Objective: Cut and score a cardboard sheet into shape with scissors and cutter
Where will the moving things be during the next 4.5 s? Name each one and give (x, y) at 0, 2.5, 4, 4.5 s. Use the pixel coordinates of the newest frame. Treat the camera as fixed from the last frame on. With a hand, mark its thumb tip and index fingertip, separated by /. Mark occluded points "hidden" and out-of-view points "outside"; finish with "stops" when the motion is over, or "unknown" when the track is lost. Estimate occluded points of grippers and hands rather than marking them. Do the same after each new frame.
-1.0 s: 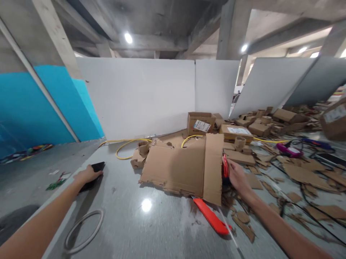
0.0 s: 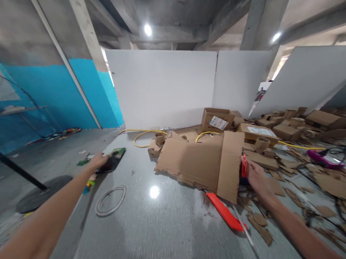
right hand: (241, 158)/(235, 164) (242, 158)/(235, 163) (243, 157)/(238, 165) (244, 156)/(242, 168)

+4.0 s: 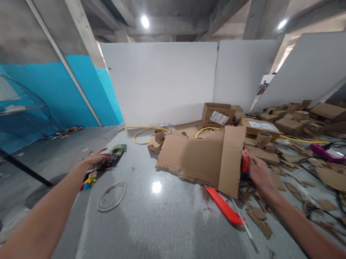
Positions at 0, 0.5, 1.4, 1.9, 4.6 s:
large brown cardboard sheet: (201, 160) (201, 160) (201, 160) (203, 157) (168, 164)
red-handled scissors: (245, 161) (246, 161) (247, 161) (247, 162) (251, 167)
left hand: (117, 157)/(109, 149) (115, 150)/(110, 151) (120, 131)/(117, 130) (208, 149)/(202, 138) (225, 136)/(213, 134)
right hand: (243, 153)/(238, 161) (244, 152)/(243, 164) (244, 151)/(245, 165) (247, 152)/(246, 165) (247, 161)/(244, 169)

